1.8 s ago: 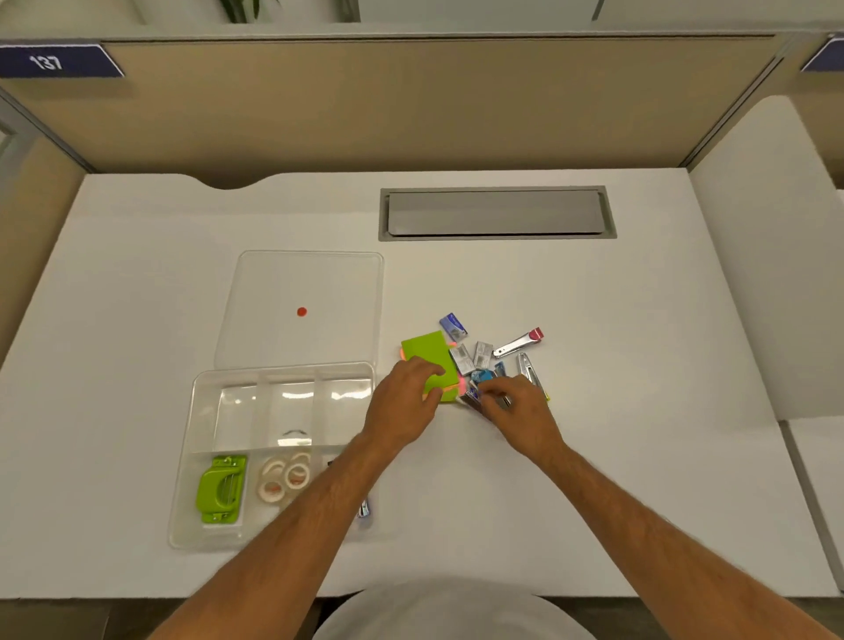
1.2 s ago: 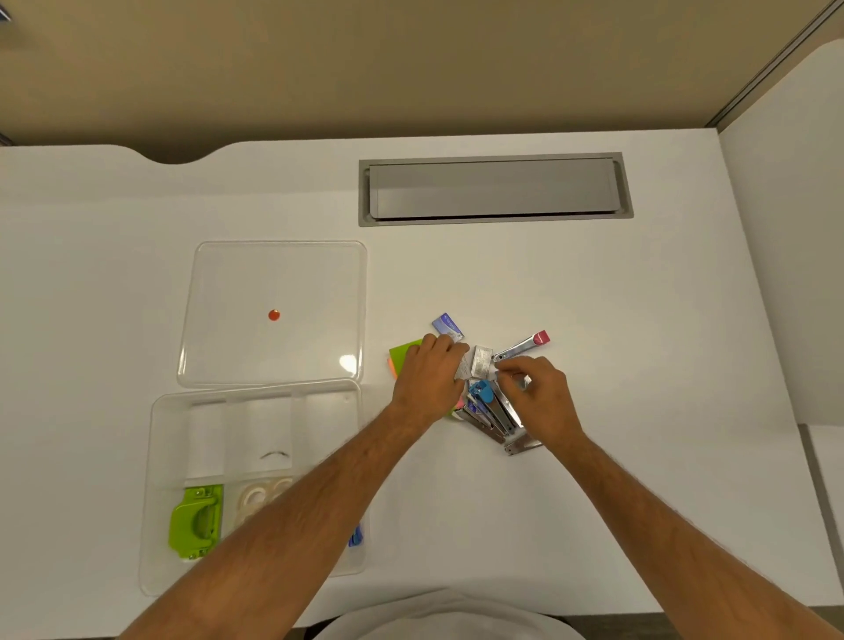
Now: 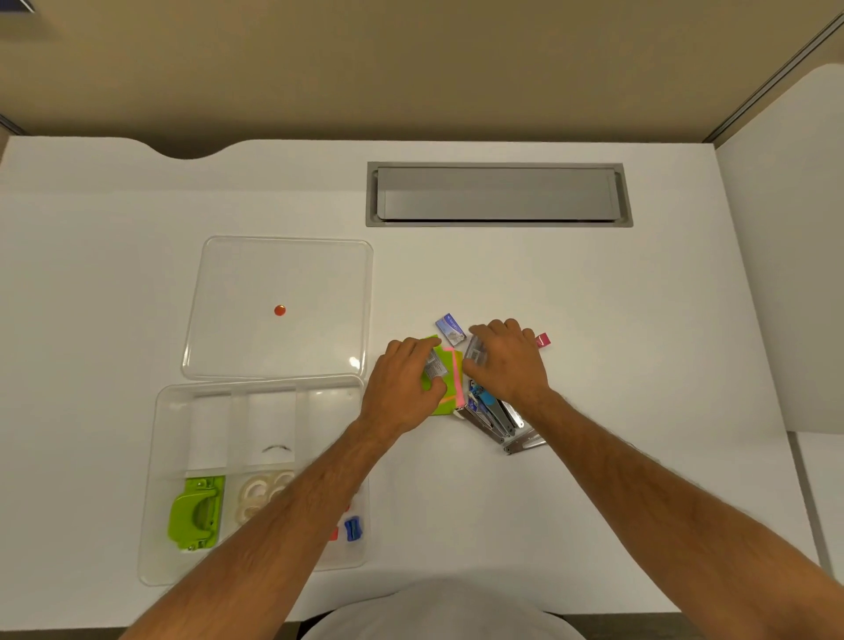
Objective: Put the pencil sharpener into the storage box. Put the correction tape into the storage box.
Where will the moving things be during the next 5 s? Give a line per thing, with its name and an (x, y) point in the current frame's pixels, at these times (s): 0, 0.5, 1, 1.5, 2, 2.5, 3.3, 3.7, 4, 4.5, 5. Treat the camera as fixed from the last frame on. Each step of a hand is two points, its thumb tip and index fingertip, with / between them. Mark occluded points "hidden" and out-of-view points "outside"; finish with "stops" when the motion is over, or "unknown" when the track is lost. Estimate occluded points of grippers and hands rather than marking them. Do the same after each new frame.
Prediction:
small grey-white box: (434, 368) (381, 414) (233, 485) (173, 466) (187, 435) (194, 436) stops
small grey-white box: (473, 348) (420, 395) (303, 468) (240, 480) (229, 458) (210, 433) (216, 434) stops
left hand: (438, 380)/(434, 343) (375, 434)/(381, 403) (228, 511)/(231, 471) (153, 491)/(155, 450) (165, 455)/(163, 403) (182, 453)/(172, 397) (236, 462)/(228, 411) (335, 455)/(330, 410) (390, 454)/(384, 409) (417, 411)/(415, 374) (433, 355)/(435, 328)
right hand: (468, 359)/(475, 332) (413, 418)/(400, 393) (300, 497)/(279, 457) (224, 514)/(220, 468) (204, 492)/(210, 438) (194, 458)/(177, 393) (262, 466)/(270, 408) (406, 448)/(411, 411) (475, 414)/(472, 395) (471, 375)/(481, 364) (467, 377)/(479, 368)

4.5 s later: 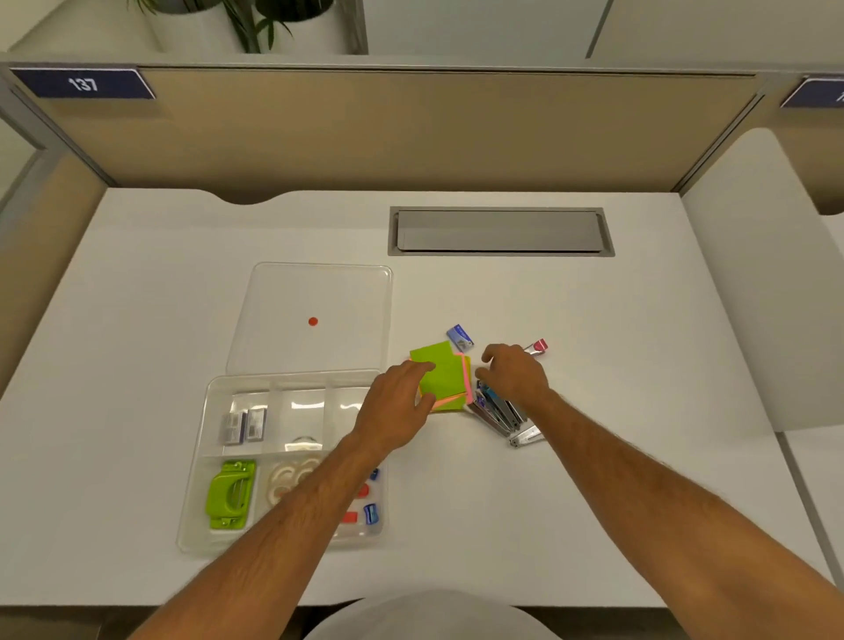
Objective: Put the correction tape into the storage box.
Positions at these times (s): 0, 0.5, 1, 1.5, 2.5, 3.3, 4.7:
small blue box: (459, 338) (459, 338) (465, 339) (465, 340) (299, 410) (239, 416) (233, 423)
small blue box: hidden hidden (479, 365) (478, 368) (339, 404) (280, 421) (249, 420)
left hand: (432, 392)/(430, 362) (446, 352)/(447, 331) (466, 348)/(465, 329) (462, 348)/(468, 327) (300, 429)/(296, 389) (224, 433)/(225, 383) (219, 433)/(215, 393)
right hand: (479, 370)/(487, 363) (475, 377)/(486, 370) (485, 342)/(489, 342) (492, 351)/(486, 346) (328, 412)/(322, 399) (255, 444)/(268, 413) (226, 433)/(246, 394)

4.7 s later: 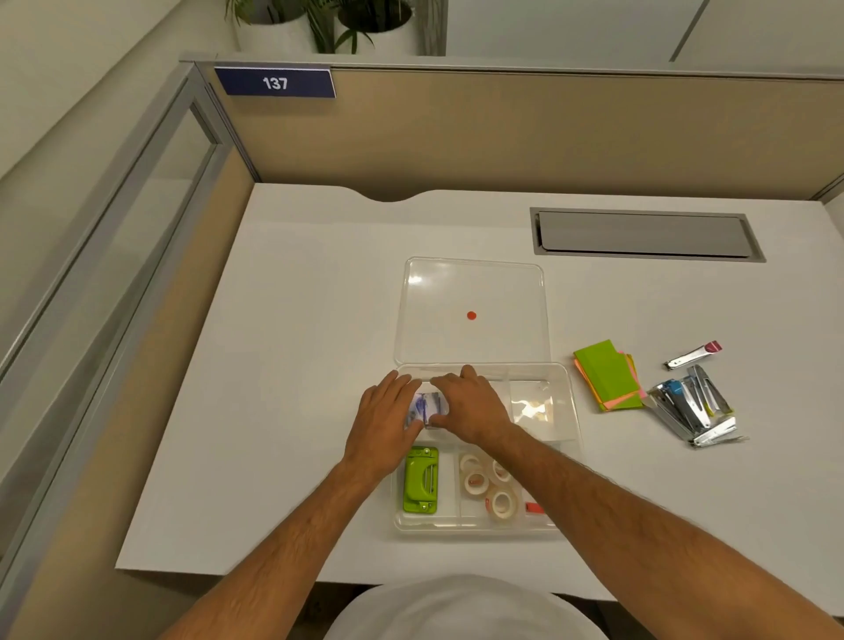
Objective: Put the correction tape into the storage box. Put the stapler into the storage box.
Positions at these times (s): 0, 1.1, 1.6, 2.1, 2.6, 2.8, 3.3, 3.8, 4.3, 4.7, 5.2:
silver stapler with white tip: (666, 414) (666, 414) (666, 414) (666, 414) (673, 432) (673, 433) (660, 446) (597, 428) (503, 404) (474, 403) (468, 416)
silver stapler with white tip: (717, 431) (717, 431) (717, 431) (717, 431) (719, 451) (721, 455) (723, 451) (644, 423) (556, 410) (536, 406) (528, 396)
left hand: (425, 417)/(415, 379) (640, 459)/(636, 425) (667, 438)/(670, 419) (657, 413)/(667, 373) (667, 428)/(671, 382) (648, 448)/(673, 395) (658, 457)/(668, 412) (630, 453)/(614, 420) (521, 426)/(511, 379) (486, 409)/(484, 392) (478, 392)/(471, 388)
right hand: (424, 418)/(432, 381) (679, 450)/(667, 439) (753, 453)/(749, 446) (755, 456)/(748, 438) (747, 463)/(745, 459) (748, 464)/(746, 460) (741, 461)/(748, 458) (667, 425)/(669, 416) (572, 410)/(574, 407) (554, 405)/(555, 402) (542, 394)/(542, 386)

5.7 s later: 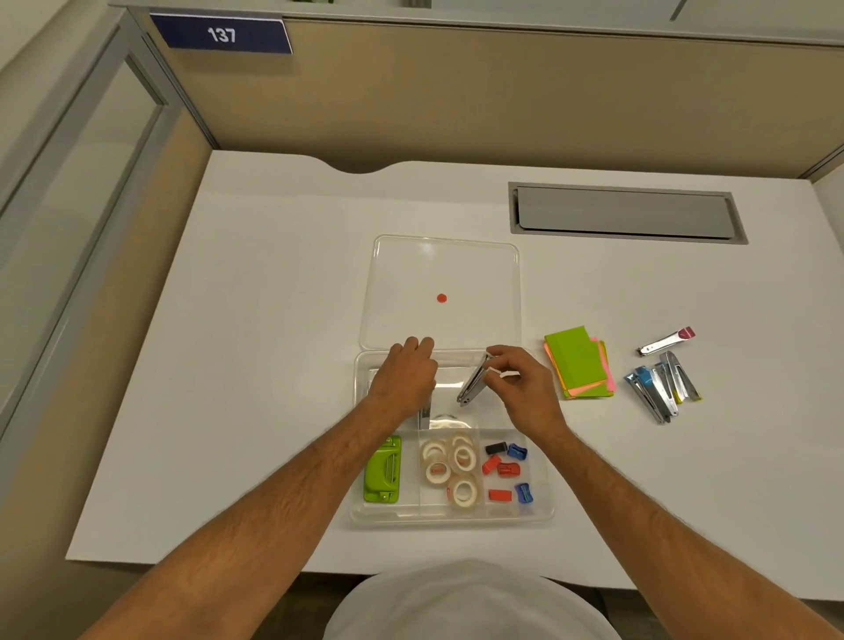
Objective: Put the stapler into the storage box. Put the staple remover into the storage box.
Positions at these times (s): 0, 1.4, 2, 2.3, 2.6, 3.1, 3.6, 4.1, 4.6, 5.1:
silver stapler with white tip: (475, 380) (436, 401) stops
silver stapler with blue tip: (646, 396) (646, 396) (646, 396) (646, 396) (646, 396) (646, 396) (654, 395) (656, 412) (646, 410) (645, 438)
silver stapler with blue tip: (657, 392) (657, 392) (657, 392) (657, 392) (657, 392) (657, 392) (657, 392) (651, 376) (643, 388) (657, 411)
left hand: (425, 376)/(423, 372) (412, 374)/(425, 358) (518, 424)/(520, 383) (601, 446)/(598, 394) (680, 453)/(670, 401) (678, 430)/(665, 387) (661, 382)/(645, 366) (661, 401)/(655, 396) (660, 405)/(656, 401) (669, 435)/(666, 433)
right hand: (487, 375)/(484, 370) (448, 379)/(439, 364) (530, 434)/(539, 384) (605, 453)/(629, 395) (673, 461)/(691, 403) (698, 455)/(707, 403) (698, 406)/(686, 390) (664, 378)/(658, 360) (659, 390)/(656, 383) (660, 411)/(665, 397)

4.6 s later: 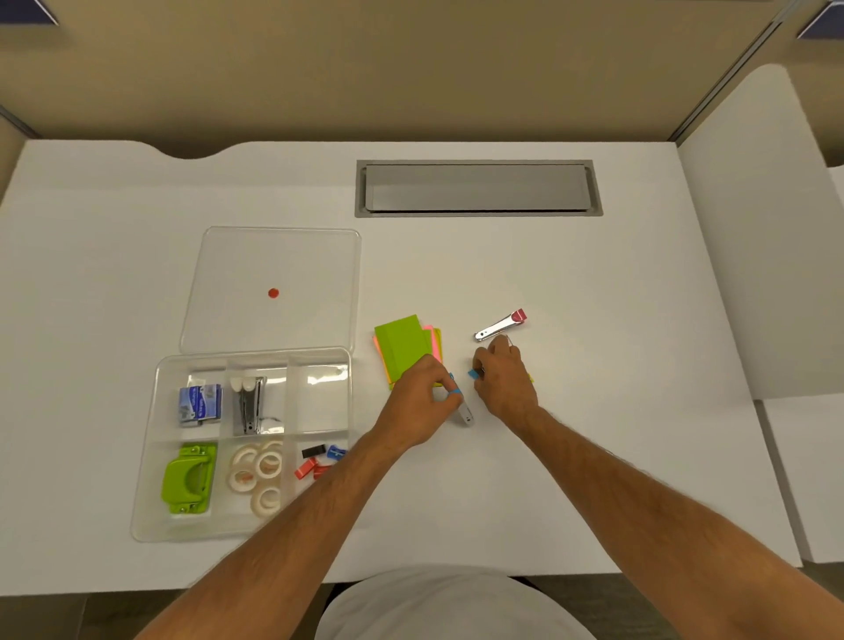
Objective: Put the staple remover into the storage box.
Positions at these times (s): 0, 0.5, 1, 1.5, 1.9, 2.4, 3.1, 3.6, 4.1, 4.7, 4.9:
silver stapler with blue tip: (459, 401) (440, 437) (354, 440) (230, 401) (247, 399) (262, 402) stops
silver stapler with blue tip: (476, 375) (460, 404) (394, 409) (290, 395) (288, 388) (290, 387) (266, 381) (271, 404) stops
left hand: (460, 397)/(453, 394) (448, 432)/(442, 430) (351, 433)/(351, 428) (235, 402)/(233, 372) (248, 394)/(257, 369) (255, 381)/(271, 357) (260, 386)/(267, 367) (261, 383)/(266, 373) (260, 383)/(269, 373) (251, 386)/(256, 360) (245, 395)/(251, 367)
right hand: (485, 377)/(483, 370) (458, 404)/(460, 389) (388, 406)/(389, 390) (295, 385)/(293, 374) (294, 377)/(293, 364) (293, 377)/(291, 363) (269, 372)/(268, 366) (273, 380)/(270, 370) (280, 379)/(280, 369) (275, 386)/(271, 365) (292, 390)/(287, 367)

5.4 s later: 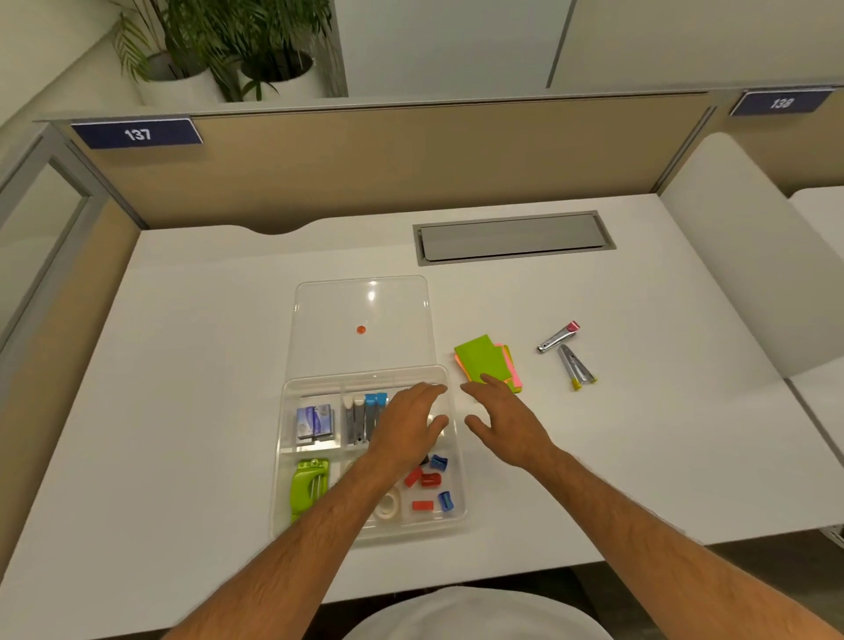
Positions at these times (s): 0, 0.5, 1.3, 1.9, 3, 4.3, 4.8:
silver stapler with pink tip: (559, 337) (559, 337) (559, 337) (563, 335) (508, 363) (341, 390) (322, 394)
silver staplers with yellow tips: (576, 367) (576, 367) (576, 367) (578, 364) (547, 375) (384, 411) (362, 422)
left hand: (450, 414)/(446, 382) (550, 411)/(540, 366) (555, 362)/(553, 334) (549, 343)/(558, 322) (497, 379)/(505, 364) (334, 397)/(342, 387) (315, 401)/(322, 390)
right hand: (471, 418)/(469, 384) (570, 409)/(573, 363) (586, 389)/(590, 352) (579, 378)/(584, 357) (555, 391)/(551, 384) (391, 426)/(383, 406) (375, 424)/(357, 418)

